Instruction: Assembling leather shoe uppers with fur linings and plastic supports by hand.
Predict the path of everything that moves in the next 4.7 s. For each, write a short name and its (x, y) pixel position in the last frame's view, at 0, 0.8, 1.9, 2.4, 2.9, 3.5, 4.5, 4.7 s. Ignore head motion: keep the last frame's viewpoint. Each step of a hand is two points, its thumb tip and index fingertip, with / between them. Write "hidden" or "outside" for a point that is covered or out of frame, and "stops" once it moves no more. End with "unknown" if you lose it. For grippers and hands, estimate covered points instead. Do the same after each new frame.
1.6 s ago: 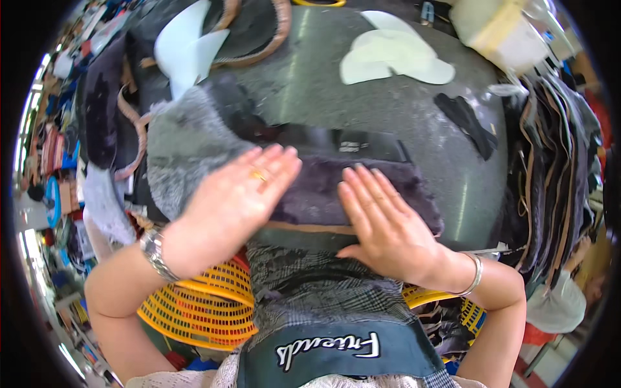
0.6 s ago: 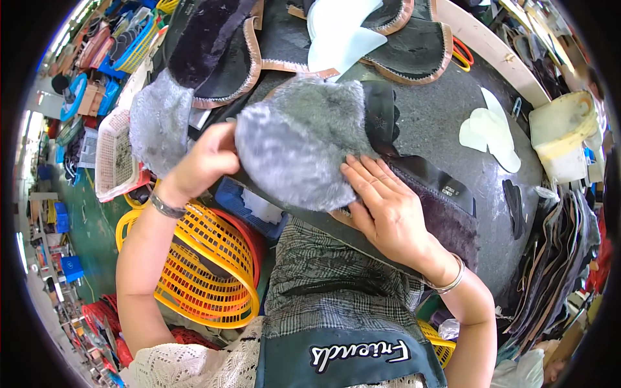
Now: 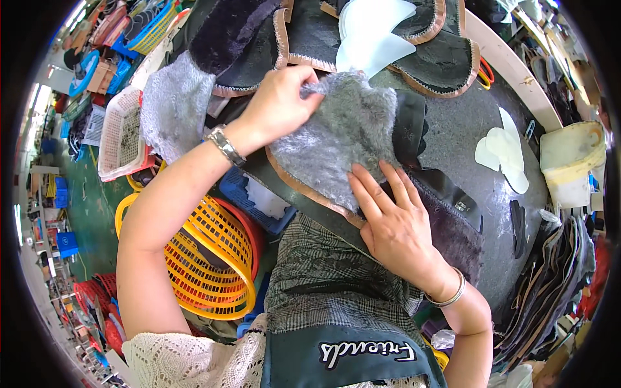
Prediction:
black leather upper with attached fur lining: (378, 165) (405, 260) (442, 230) (422, 215) (581, 257) (533, 263) (569, 257) (577, 266)
left hand: (319, 95)/(315, 86) (276, 172)/(254, 191) (347, 275)/(399, 269) (355, 240)/(410, 233) (535, 205)/(541, 184) (529, 139)/(511, 139) (259, 17)/outside outside
right hand: (367, 219)/(358, 172) (468, 227)/(475, 212) (481, 214)/(499, 201) (443, 272)/(493, 227) (557, 258)/(553, 235) (495, 267)/(492, 272) (560, 284)/(569, 269) (579, 279)/(588, 272)

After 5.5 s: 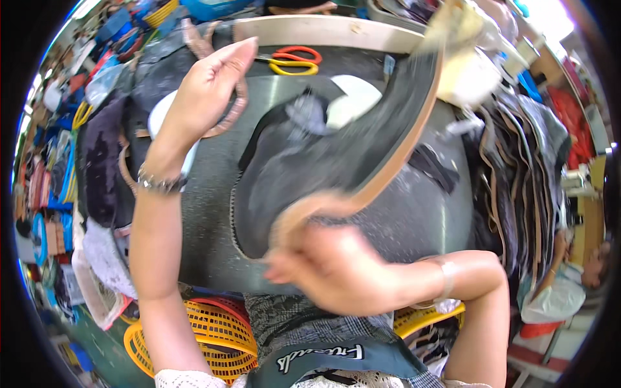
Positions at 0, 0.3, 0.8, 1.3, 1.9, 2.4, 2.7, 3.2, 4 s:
black leather upper with tan trim: (325, 170) (341, 236) (367, 256) (376, 260) (357, 245) (362, 248) (353, 247) (359, 244) (331, 241)
black reinforcement strip: hidden hidden hidden hidden (454, 183) (432, 223) (422, 223) (422, 224) (427, 225)
left hand: (237, 72)/(244, 59) (316, 299)/(341, 258) (411, 227)/(415, 220) (406, 220)/(422, 210) (390, 188)/(404, 174) (381, 219)/(401, 207) (377, 225)/(389, 215) (381, 226)/(405, 212) (332, 172)/(341, 146)
right hand: (270, 264)/(275, 251) (428, 285)/(428, 276) (435, 221)/(434, 229) (431, 232)/(440, 234) (455, 183)/(461, 177) (435, 215)/(430, 218) (421, 212)/(417, 220) (430, 234)/(433, 242) (338, 130)/(341, 124)

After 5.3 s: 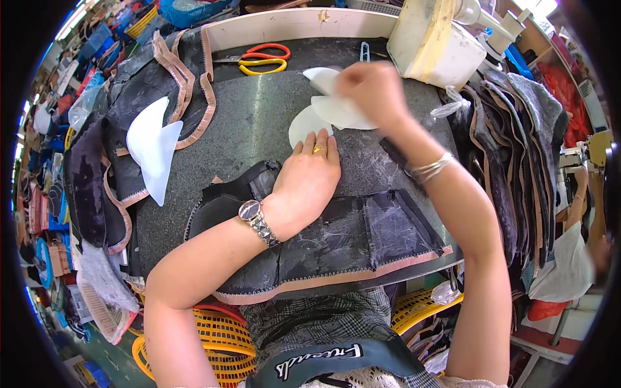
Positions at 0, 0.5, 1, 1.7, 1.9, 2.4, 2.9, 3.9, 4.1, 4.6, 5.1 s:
black leather upper with tan trim: (315, 238) (315, 238) (315, 237) (314, 231) (310, 236) (302, 233) (310, 242) (232, 265) (232, 265) (232, 265) (265, 264)
black reinforcement strip: (419, 221) (414, 214) (409, 206) (416, 230) stops
white notched heel support: (328, 81) (377, 172) (348, 153) (364, 238) (367, 241) (355, 238) (374, 249) (367, 255) stops
pale blue crescent toe support: (161, 160) (161, 160) (161, 160) (161, 160) (161, 160) (161, 160) (161, 160) (204, 241) (223, 262) (229, 274) (227, 279)
left hand: (318, 165)/(325, 141) (363, 158)/(376, 166) (308, 193)/(307, 187) (346, 259)/(338, 231) (359, 286)/(364, 235) (349, 265)/(356, 243) (290, 283)/(291, 245) (166, 243)/(162, 223) (198, 268)/(189, 249) (208, 235)/(203, 221) (244, 205)/(241, 177)
right hand: (351, 82)/(352, 87) (417, 190)/(427, 171) (394, 230)/(392, 218) (395, 240)/(394, 225) (380, 282)/(377, 222) (373, 264)/(377, 254) (402, 263)/(395, 241) (238, 298)/(222, 291) (267, 304)/(249, 295) (285, 307)/(263, 292) (284, 302)/(264, 286)

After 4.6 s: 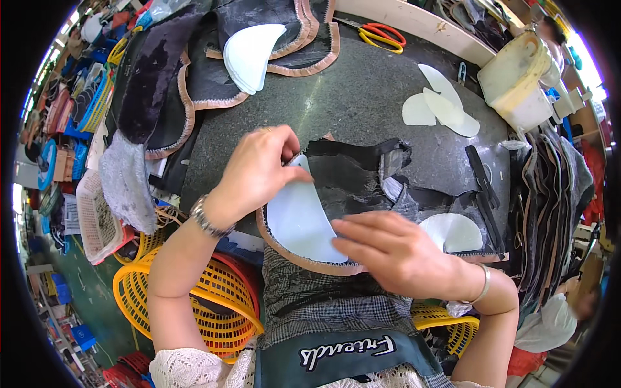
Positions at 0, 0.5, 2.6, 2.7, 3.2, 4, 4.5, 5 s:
black leather upper with tan trim: (378, 204) (397, 205) (364, 227) (364, 227) (364, 227) (352, 227) (342, 225) (345, 219)
grey and purple fur lining: (136, 121) (136, 121) (79, 84) (300, 255) (386, 322) (342, 321) (308, 312) (314, 310)
left hand: (294, 169)/(294, 152) (371, 148)/(370, 123) (61, 227)/(57, 196) (255, 315)/(260, 286) (383, 291)/(378, 280) (265, 246)/(279, 228) (247, 248)/(267, 236) (245, 246)/(266, 235)
right hand: (363, 265)/(348, 244) (360, 260)/(347, 239) (140, 121)/(159, 127) (289, 267)/(264, 232) (396, 306)/(393, 289) (287, 285)/(300, 277) (268, 260)/(271, 257) (273, 258)/(282, 254)

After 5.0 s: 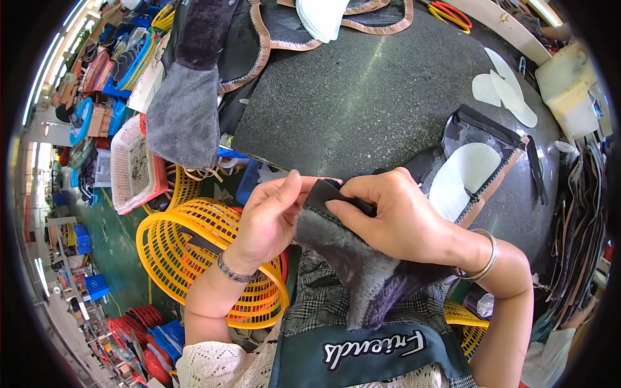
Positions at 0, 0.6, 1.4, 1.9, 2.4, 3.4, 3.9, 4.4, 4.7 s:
black leather upper with tan trim: (419, 175) (412, 168) (407, 178) (401, 188) (434, 157) (464, 141) (449, 161) (449, 154) (456, 154)
grey and purple fur lining: (374, 272) (381, 258) (385, 280) (381, 282) (382, 273) (393, 241) (399, 238) (406, 229) (419, 237)
black reinforcement strip: (488, 127) (488, 127) (488, 127) (488, 127) (488, 127) (494, 146) hidden hidden hidden
left hand: (305, 190)/(331, 181) (312, 192)/(323, 185) (325, 259)/(329, 237) (322, 258)/(318, 242) (334, 239)/(312, 221) (357, 225)/(371, 206) (375, 217)/(401, 195) (396, 205)/(414, 175) (421, 200)/(418, 190)
right hand: (335, 207)/(344, 205) (371, 211)/(373, 207) (368, 233)/(374, 229) (391, 241)/(394, 232) (381, 214)/(382, 207) (416, 197)/(426, 191) (455, 183)/(458, 180) (480, 189)/(483, 178) (475, 176)/(480, 157)

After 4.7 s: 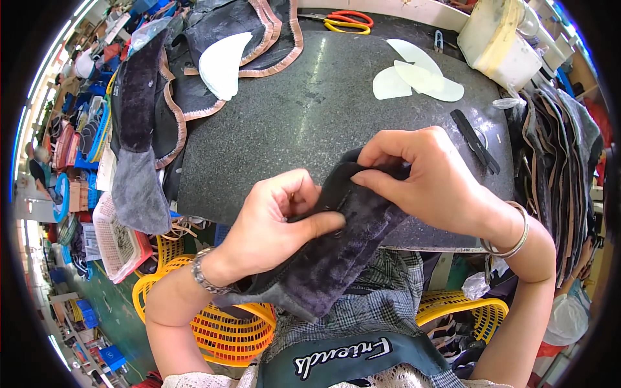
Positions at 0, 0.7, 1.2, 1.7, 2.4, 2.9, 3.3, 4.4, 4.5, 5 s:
black leather upper with tan trim: (344, 170) (369, 178) (405, 234) (377, 273) (407, 164) (386, 159) (384, 158) (358, 176) (365, 169) (353, 174)
grey and purple fur lining: (325, 257) (360, 235) (412, 271) (417, 301) (401, 196) (394, 195) (397, 195) (374, 235) (372, 240) (375, 259)
left hand: (326, 221)/(319, 213) (318, 248)/(322, 244) (332, 273)/(336, 265) (332, 302)/(347, 291) (366, 156)/(363, 143) (343, 155)/(346, 156) (353, 173)/(367, 147) (280, 214)/(284, 205) (288, 212)/(288, 203) (310, 248)/(294, 222)
right hand: (364, 185)/(368, 164) (449, 187)/(443, 172) (506, 225)/(507, 209) (510, 239)/(508, 221) (404, 252)/(391, 204) (413, 240)/(386, 228) (399, 264)/(373, 241) (360, 199)/(358, 165) (358, 222)/(353, 192) (359, 209)/(397, 208)

